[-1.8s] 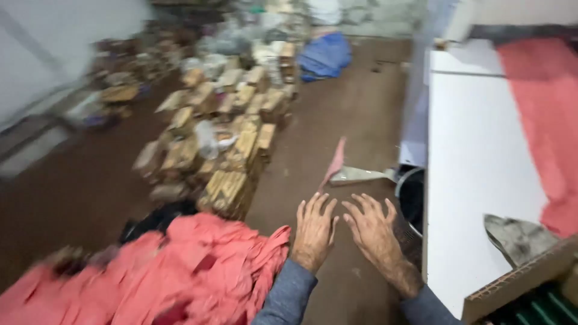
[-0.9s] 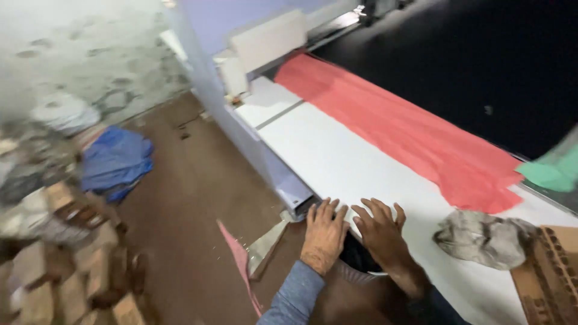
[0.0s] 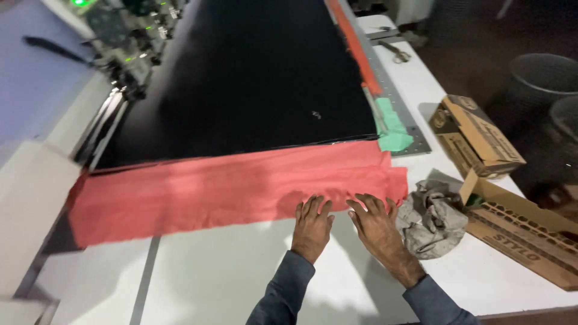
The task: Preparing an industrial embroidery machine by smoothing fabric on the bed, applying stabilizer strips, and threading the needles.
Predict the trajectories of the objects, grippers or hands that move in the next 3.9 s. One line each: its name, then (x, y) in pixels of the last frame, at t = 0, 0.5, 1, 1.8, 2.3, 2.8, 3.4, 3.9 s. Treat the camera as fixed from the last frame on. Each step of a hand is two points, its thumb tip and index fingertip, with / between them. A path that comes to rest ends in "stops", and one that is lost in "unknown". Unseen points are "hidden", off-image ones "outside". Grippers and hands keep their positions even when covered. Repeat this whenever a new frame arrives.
black clamp strip: hidden (354, 127) (354, 138) (354, 142) (352, 143) (350, 143) (342, 131) (341, 196)
left hand: (333, 216)/(331, 202) (342, 170)/(340, 158) (339, 149)/(341, 149) (347, 147)/(338, 142) (343, 144)/(337, 142) (338, 147)/(333, 147) (293, 154)/(291, 153) (269, 161)/(270, 154)
right hand: (349, 213)/(348, 204) (358, 164)/(355, 156) (348, 141)/(347, 140) (350, 147)/(352, 142) (347, 144)/(350, 141) (345, 145)/(348, 142) (341, 126)/(345, 127) (342, 191)/(341, 185)

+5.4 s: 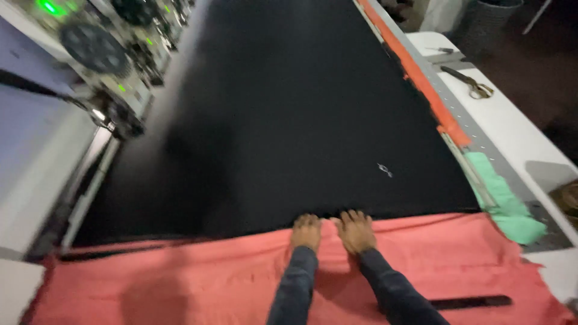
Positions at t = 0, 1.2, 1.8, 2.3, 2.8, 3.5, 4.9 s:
black clamp strip: (332, 218) (364, 324) stops
black clamp strip: (226, 237) (226, 237) (241, 240) (232, 233) (238, 323) hidden hidden
black clamp strip: (113, 253) (113, 253) (113, 253) (113, 253) (129, 250) (129, 249) (138, 247)
left hand: (321, 218)/(315, 219) (233, 241)/(228, 236) (236, 240)/(227, 231) (227, 231)/(220, 235) (126, 251)/(136, 245) (126, 243)/(131, 234) (95, 243)/(104, 241)
right hand: (335, 221)/(341, 215) (257, 265)/(266, 253) (243, 247)/(246, 235) (228, 240)/(239, 232) outside/(254, 304) (114, 252)/(132, 243) (122, 242)/(134, 247)

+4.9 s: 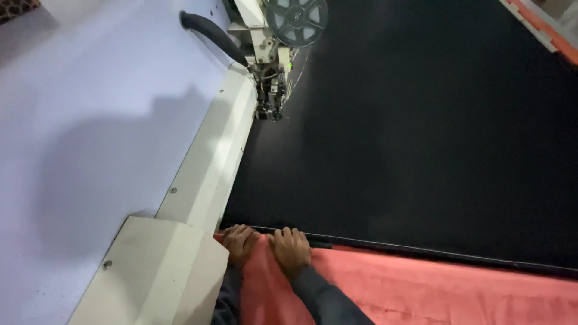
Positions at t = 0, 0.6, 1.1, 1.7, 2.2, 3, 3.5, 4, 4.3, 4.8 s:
black clamp strip: (275, 240) (316, 314) outside stops
coral pink fabric panel: (397, 291) (397, 291) (411, 301) (459, 320) (468, 323) (414, 308) stops
left hand: (249, 231)/(252, 229) (262, 254)/(261, 244) (395, 292)/(389, 264) outside outside outside outside outside outside outside
right hand: (270, 234)/(279, 241) (326, 324)/(310, 304) outside/(480, 304) outside outside outside outside outside outside outside

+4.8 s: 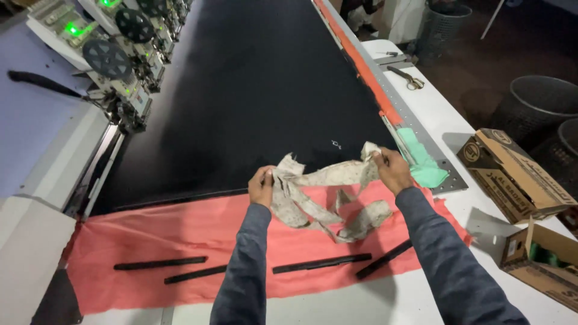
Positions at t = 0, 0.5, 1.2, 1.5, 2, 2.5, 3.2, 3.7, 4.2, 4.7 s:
grey cloth strip: (330, 194) (343, 203) (364, 195) (367, 205) (364, 235) (347, 226) (314, 225) (333, 222) (335, 223) (346, 239)
left hand: (269, 170)/(275, 168) (315, 166)/(320, 161) (307, 176)/(311, 167) (290, 172)/(295, 167) (263, 220)/(273, 212) (208, 174)/(209, 180) (226, 184)/(221, 186) (330, 223)/(326, 210) (347, 224)/(343, 217) (374, 216)/(372, 211)
right hand: (376, 154)/(373, 152) (340, 179)/(343, 181) (376, 169)/(382, 161) (389, 171)/(380, 170) (426, 152)/(419, 152) (437, 155)/(427, 150) (374, 205)/(369, 206) (376, 240)/(368, 221) (370, 243)/(375, 232) (363, 248)/(363, 249)

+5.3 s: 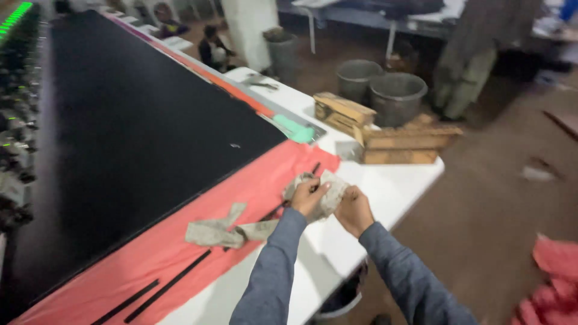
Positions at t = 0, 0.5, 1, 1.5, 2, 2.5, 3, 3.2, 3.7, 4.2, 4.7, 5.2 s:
grey cloth strip: (289, 208) (378, 256) outside outside outside outside outside outside outside outside outside outside
left hand: (329, 185)/(325, 188) (516, 237)/(499, 221) outside unknown
right hand: (340, 184)/(327, 179) (524, 231)/(516, 222) outside unknown

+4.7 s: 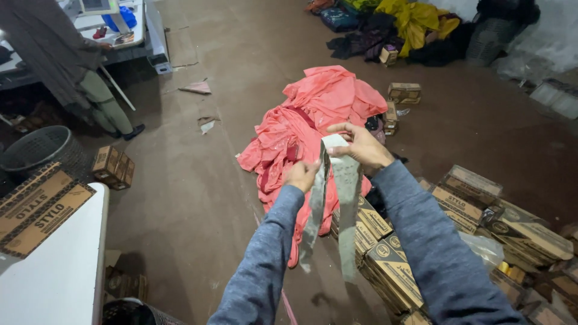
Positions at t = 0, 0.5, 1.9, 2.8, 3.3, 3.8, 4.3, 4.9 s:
grey cloth strip: (341, 185) (332, 191) (306, 199) (301, 199) (301, 184) (289, 180) (292, 184) (276, 185)
left hand: (323, 163)/(316, 175) (325, 135)/(327, 137) (301, 147)/(301, 153) (295, 147)/(293, 149) (300, 128)/(291, 125) (289, 122)/(282, 117) (288, 137)/(285, 133) (270, 127)/(267, 129)
right hand: (327, 152)/(328, 129) (332, 140)/(334, 127) (320, 146)/(325, 145) (310, 152)/(318, 142) (311, 141)/(314, 133) (287, 153)/(297, 129) (292, 136)/(299, 122) (274, 136)/(277, 134)

